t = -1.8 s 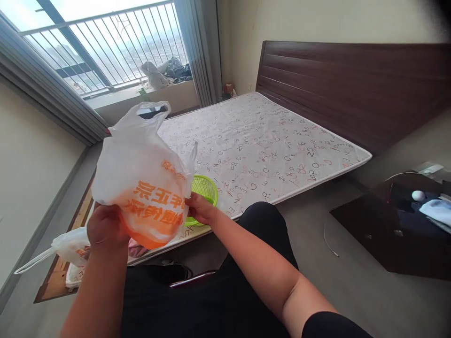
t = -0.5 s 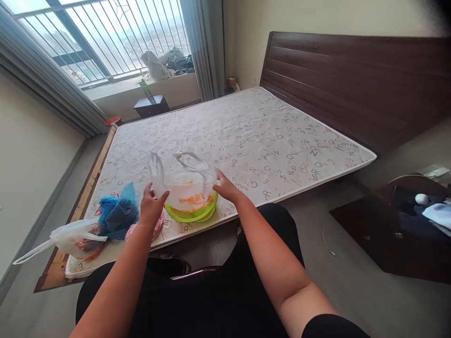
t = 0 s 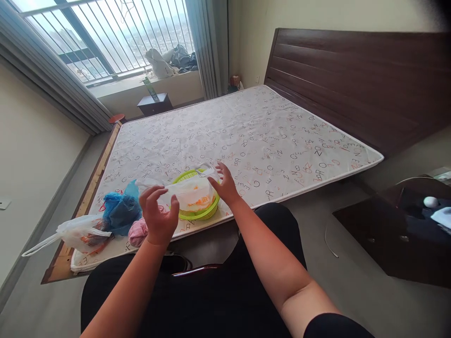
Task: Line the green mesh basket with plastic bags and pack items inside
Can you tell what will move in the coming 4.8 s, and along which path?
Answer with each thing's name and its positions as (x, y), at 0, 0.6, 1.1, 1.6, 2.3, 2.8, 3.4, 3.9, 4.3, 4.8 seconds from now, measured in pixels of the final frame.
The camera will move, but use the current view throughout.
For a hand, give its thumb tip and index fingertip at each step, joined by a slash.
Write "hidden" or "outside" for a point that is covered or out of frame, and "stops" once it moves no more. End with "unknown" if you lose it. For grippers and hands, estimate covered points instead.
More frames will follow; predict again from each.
white plastic bag with orange print: (190, 192) (190, 191) (194, 197) (193, 200) (195, 204) (195, 202) (197, 200) (198, 205) (197, 213) (197, 217)
green mesh basket: (195, 197) (195, 197) (195, 197) (195, 197) (195, 197) (195, 197) (195, 197) (195, 201) (193, 210) (192, 214)
left hand: (178, 198)/(165, 187) (193, 203)/(197, 202) (195, 214)/(194, 211) (189, 209)/(186, 220) (185, 218)/(176, 209) unknown
right hand: (209, 178)/(217, 163) (192, 199)/(189, 202) (206, 194)/(206, 194) (215, 197)/(220, 187) (219, 213)/(218, 192) (220, 200)/(215, 188) (217, 186)/(217, 175) (214, 188)/(214, 174) (209, 186)/(206, 182) (206, 186)/(202, 193)

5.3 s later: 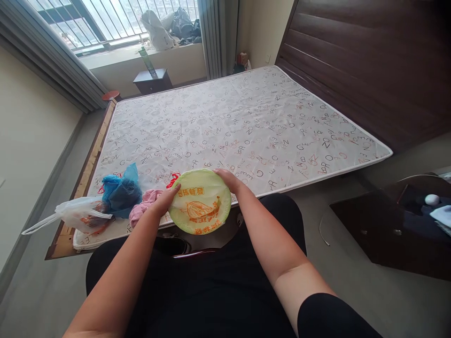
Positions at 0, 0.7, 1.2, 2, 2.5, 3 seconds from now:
white plastic bag with orange print: (200, 203) (207, 210) (208, 206) (206, 202) (200, 197) (196, 189)
green mesh basket: (200, 202) (207, 210) (208, 206) (206, 202) (200, 198) (197, 190)
left hand: (181, 185)/(186, 190) (191, 189)/(191, 192) (192, 189)/(189, 186) (186, 189)/(185, 187) (175, 189)/(174, 186) (204, 199)/(209, 187)
right hand: (212, 171)/(211, 177) (209, 171)/(211, 177) (210, 171)/(213, 176) (218, 176)/(221, 180) (220, 163)/(217, 169) (214, 181)/(207, 167)

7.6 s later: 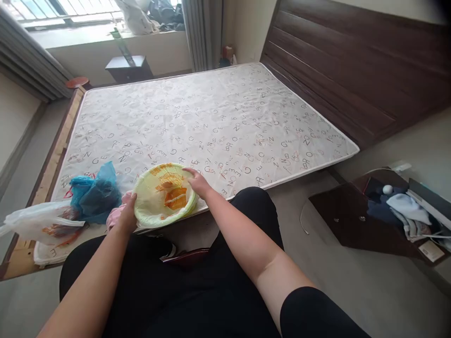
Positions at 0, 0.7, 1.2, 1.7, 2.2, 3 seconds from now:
white plastic bag with orange print: (166, 194) (167, 180) (158, 178) stops
green mesh basket: (166, 195) (171, 180) (163, 178) stops
left hand: (137, 190)/(147, 189) (127, 179)/(148, 171) (118, 180)/(138, 172) (121, 181)/(139, 173) stops
right hand: (188, 179)/(184, 169) (195, 162)/(182, 164) (184, 158)/(172, 161) (186, 158)/(174, 162) stops

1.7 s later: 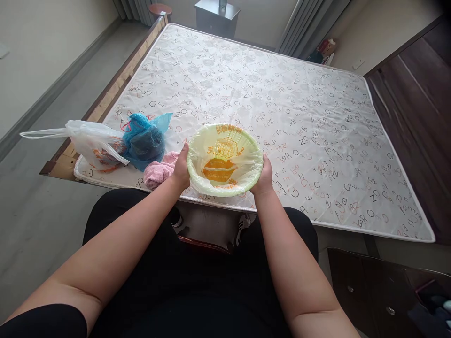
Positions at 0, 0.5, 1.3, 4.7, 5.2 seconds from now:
white plastic bag with orange print: (225, 160) (224, 160) (223, 161) (236, 171) (240, 172)
green mesh basket: (225, 161) (224, 161) (223, 162) (239, 173) (241, 172)
left hand: (188, 141)/(205, 142) (189, 142)/(204, 142) (190, 143)/(203, 141) (234, 208)/(227, 202) (220, 167)/(209, 147)
right hand: (262, 153)/(247, 149) (262, 153)/(250, 151) (261, 153)/(247, 153) (249, 167)/(245, 166) (294, 177)/(288, 169)

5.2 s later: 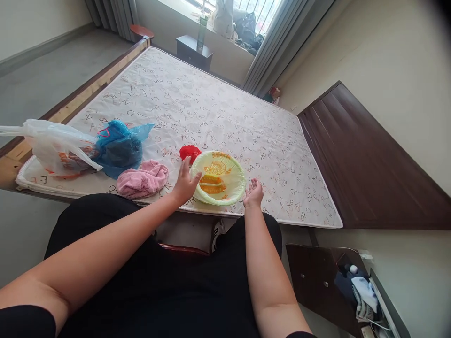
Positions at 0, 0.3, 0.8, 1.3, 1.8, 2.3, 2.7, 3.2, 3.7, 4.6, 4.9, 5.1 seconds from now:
right hand: (257, 182)/(253, 177) (248, 176)/(245, 172) (246, 175)/(245, 171) stops

